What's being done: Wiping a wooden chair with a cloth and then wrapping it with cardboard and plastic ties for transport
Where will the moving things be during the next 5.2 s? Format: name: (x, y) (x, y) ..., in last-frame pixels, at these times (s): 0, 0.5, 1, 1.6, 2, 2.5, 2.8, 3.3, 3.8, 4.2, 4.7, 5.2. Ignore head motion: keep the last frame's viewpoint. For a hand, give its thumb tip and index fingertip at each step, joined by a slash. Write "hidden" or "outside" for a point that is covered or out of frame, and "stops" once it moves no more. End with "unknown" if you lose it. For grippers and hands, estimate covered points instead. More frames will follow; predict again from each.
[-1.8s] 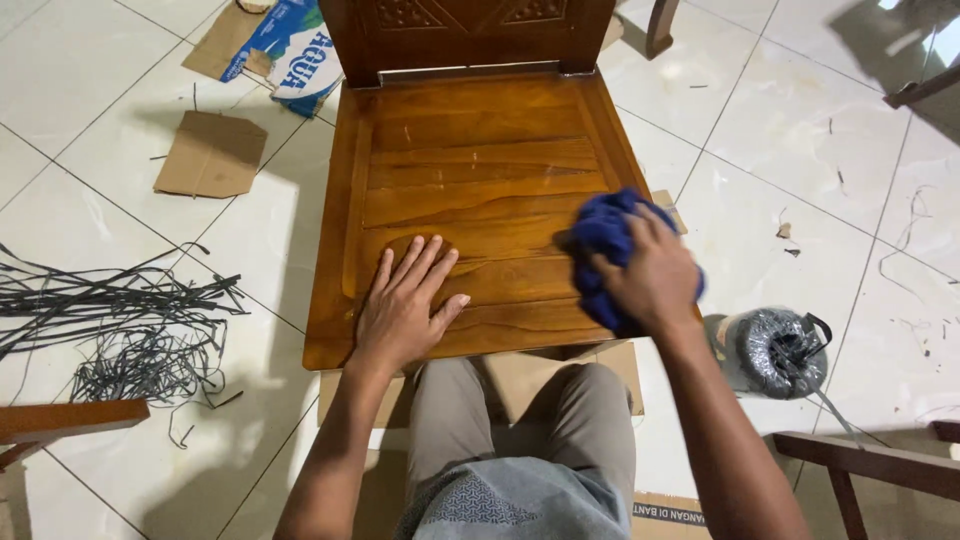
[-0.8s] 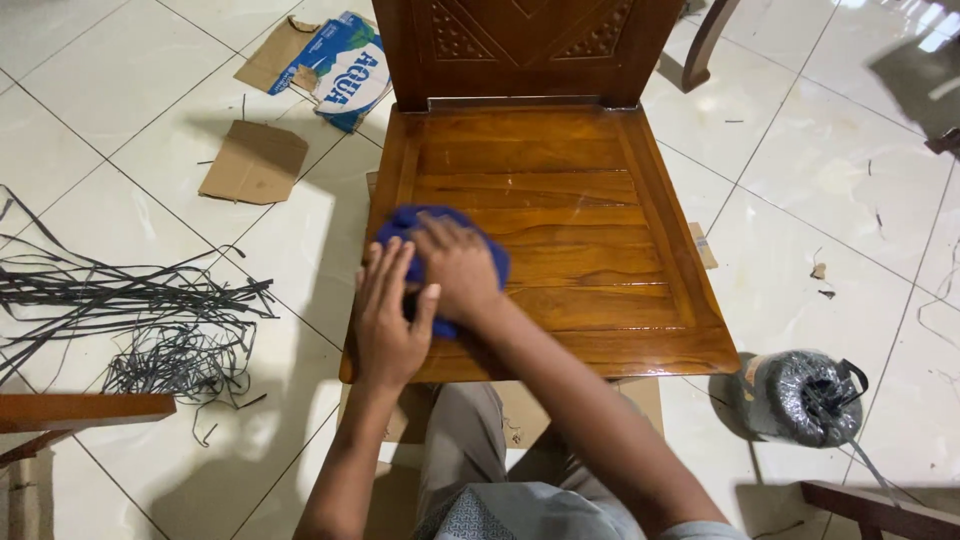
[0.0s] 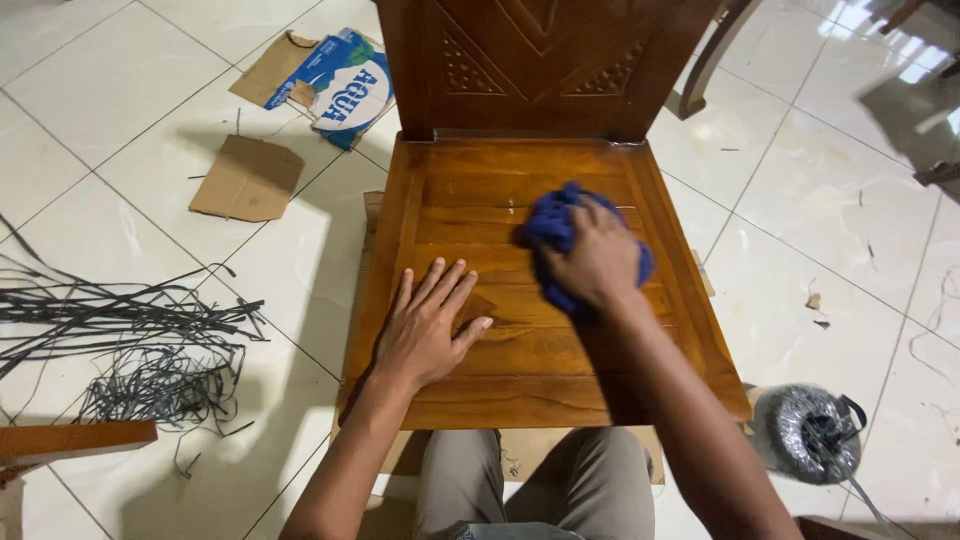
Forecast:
blue cloth: (578, 245) (447, 217) (612, 207) (421, 194) (551, 178) (666, 306) (721, 381) (707, 507) outside outside outside outside
left hand: (489, 320)/(475, 273) (457, 291)/(427, 259) (457, 298)/(434, 259) (462, 294)/(438, 261) (457, 297)/(433, 260) (455, 289)/(439, 259) (531, 347)/(536, 314) (672, 436)/(692, 393) (701, 435)/(719, 407) (710, 436)/(730, 415) (713, 429)/(724, 403) (710, 431)/(733, 408)
right hand: (545, 251)/(568, 213) (420, 226)/(433, 187) (589, 205)/(614, 175) (397, 199)/(406, 161) (534, 178)/(550, 151) (653, 311)/(690, 277) (707, 377)/(750, 368) (722, 493)/(744, 478) outside outside outside outside

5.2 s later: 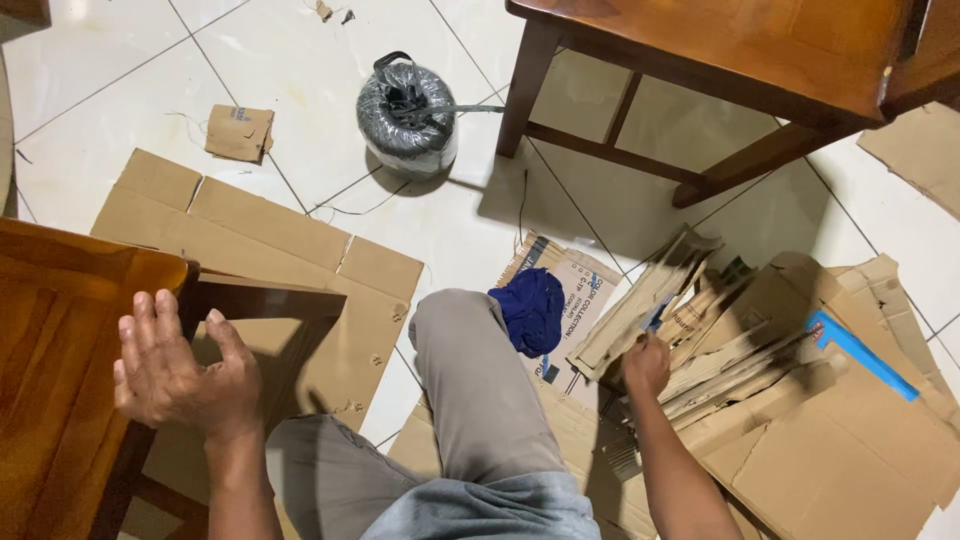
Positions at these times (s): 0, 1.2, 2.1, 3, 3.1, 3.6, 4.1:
blue cloth: (530, 310) (530, 310) (501, 305) hidden hidden hidden hidden
long cardboard strip: (648, 315) (464, 350) outside outside outside outside outside
left hand: (203, 319)/(163, 295) (289, 374)/(206, 335) outside outside/(2, 338) outside/(7, 346) outside outside
right hand: (644, 346)/(648, 329) (367, 334)/(346, 332) (517, 321)/(504, 284) outside outside outside outside

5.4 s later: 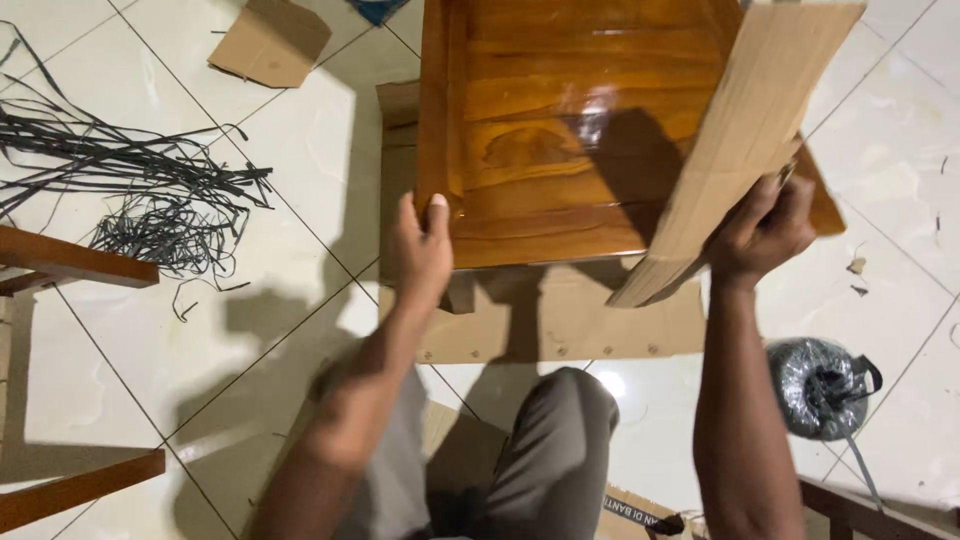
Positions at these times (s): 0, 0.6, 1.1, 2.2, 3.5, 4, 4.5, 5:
varnished wooden chair with carved back: (593, 127) (595, 134) (580, 160) stops
long cardboard strip: (735, 150) (711, 204) (475, 305) (431, 285) (411, 287) (420, 297) stops
short black plastic tie: (233, 287) (233, 287) (233, 287) (233, 287) (233, 287) (233, 287) (205, 291) (225, 263)
left hand: (440, 203)/(418, 197) (434, 241)/(448, 227) (470, 314)/(459, 328) (469, 315)/(449, 322) (398, 302)/(412, 278) (290, 305)/(290, 290) (251, 300)/(253, 293) (328, 247)/(331, 231)
right hand: (776, 181)/(760, 193) (733, 250)/(734, 245) (510, 335)/(519, 330) (462, 313)/(483, 297) (434, 392)/(442, 377) (423, 398)/(427, 380) (440, 401)/(441, 382) (398, 348)/(405, 337)

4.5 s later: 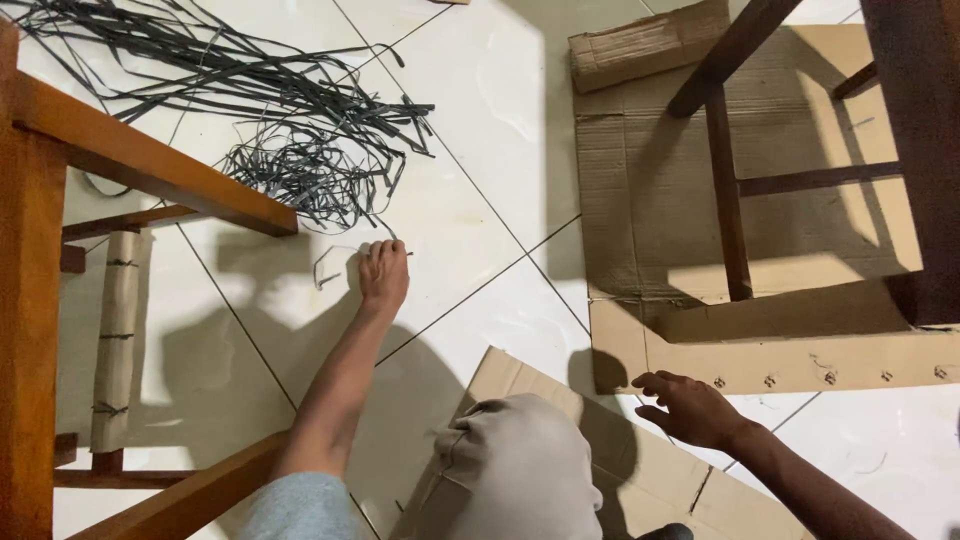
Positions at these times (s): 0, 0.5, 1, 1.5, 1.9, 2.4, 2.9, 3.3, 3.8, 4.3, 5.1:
long cardboard strip: (780, 312) (780, 312) (780, 312) (826, 329) (806, 320) (823, 326) (754, 303) (742, 297) (769, 309) (806, 334) (808, 330)
short black plastic tie: (399, 253) (581, 246) (871, 367) outside outside outside (879, 335) outside (883, 381) outside (902, 336)
left hand: (396, 260)/(397, 252) (577, 220)/(575, 199) (773, 321)/(759, 299) (831, 333)/(842, 233) (842, 321)/(829, 273) (841, 312)/(852, 246) (693, 297)/(681, 299) (746, 314)/(760, 313) (758, 312)/(755, 281) (824, 340)/(869, 283) (738, 227)/(760, 236)
right hand: (643, 411)/(638, 387) (649, 356)/(646, 342) (749, 349)/(734, 342) (914, 358)/(911, 333) (793, 322)/(828, 311) (835, 316)/(883, 312) (832, 322)/(869, 314) outside (860, 346)/(890, 290) (829, 330)/(861, 298) (831, 315)/(872, 321)

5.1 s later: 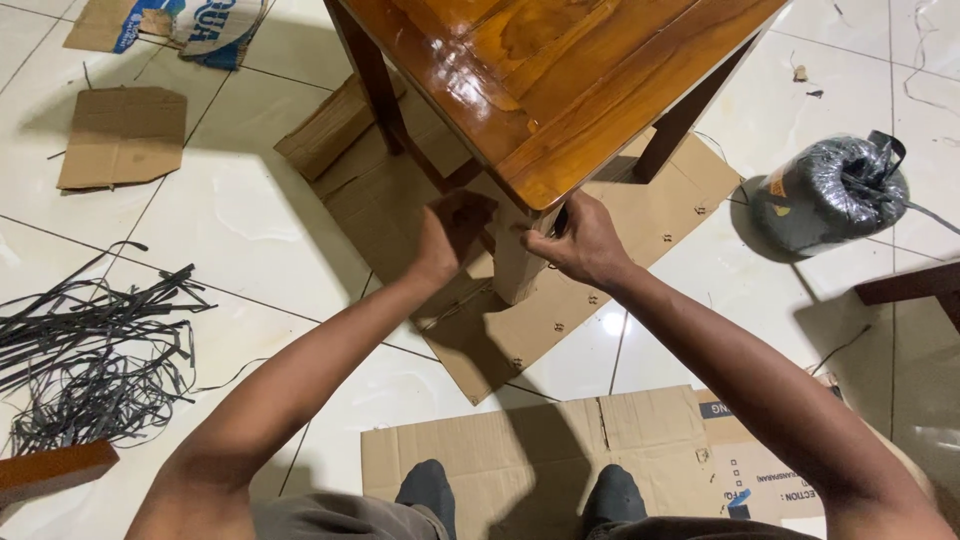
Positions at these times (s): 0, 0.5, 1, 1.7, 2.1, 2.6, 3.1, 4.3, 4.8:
short black plastic tie: (518, 228) (506, 236) (523, 244) (525, 238) (528, 253) (530, 257) (519, 245) (535, 238) (523, 248)
left hand: (461, 205)/(485, 200) (489, 245)/(498, 251) (522, 257)/(529, 272) (526, 257)/(529, 268) (529, 251)/(532, 256) (535, 261)/(533, 256) (527, 266)/(525, 254) (527, 249)/(526, 253) (521, 254)/(518, 255)
right hand: (526, 230)/(551, 215) (519, 235)/(555, 225) (519, 231)/(561, 226) (549, 226)/(550, 232) (533, 274)/(534, 274) (554, 233)/(558, 246) (523, 253)/(525, 257) (554, 248)/(546, 237) (539, 262)/(548, 266)

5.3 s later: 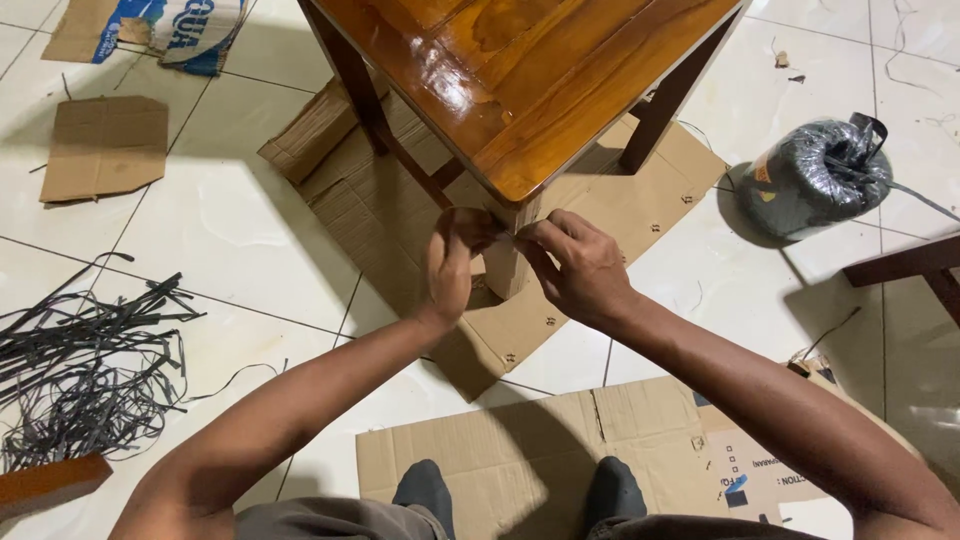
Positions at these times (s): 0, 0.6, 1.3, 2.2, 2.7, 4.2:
short black plastic tie: (506, 234) (510, 239) (515, 229) (519, 228) (518, 225) (534, 221)
left hand: (477, 224)/(488, 216) (517, 236)/(514, 241) (517, 233)/(510, 238) (490, 245)/(481, 245) (488, 239)/(481, 231) (515, 245)/(517, 244)
right hand: (528, 243)/(528, 244) (532, 244)/(528, 245) (535, 240)/(524, 234) (546, 235)/(544, 231) (547, 226)/(552, 224) (552, 222)/(556, 218)

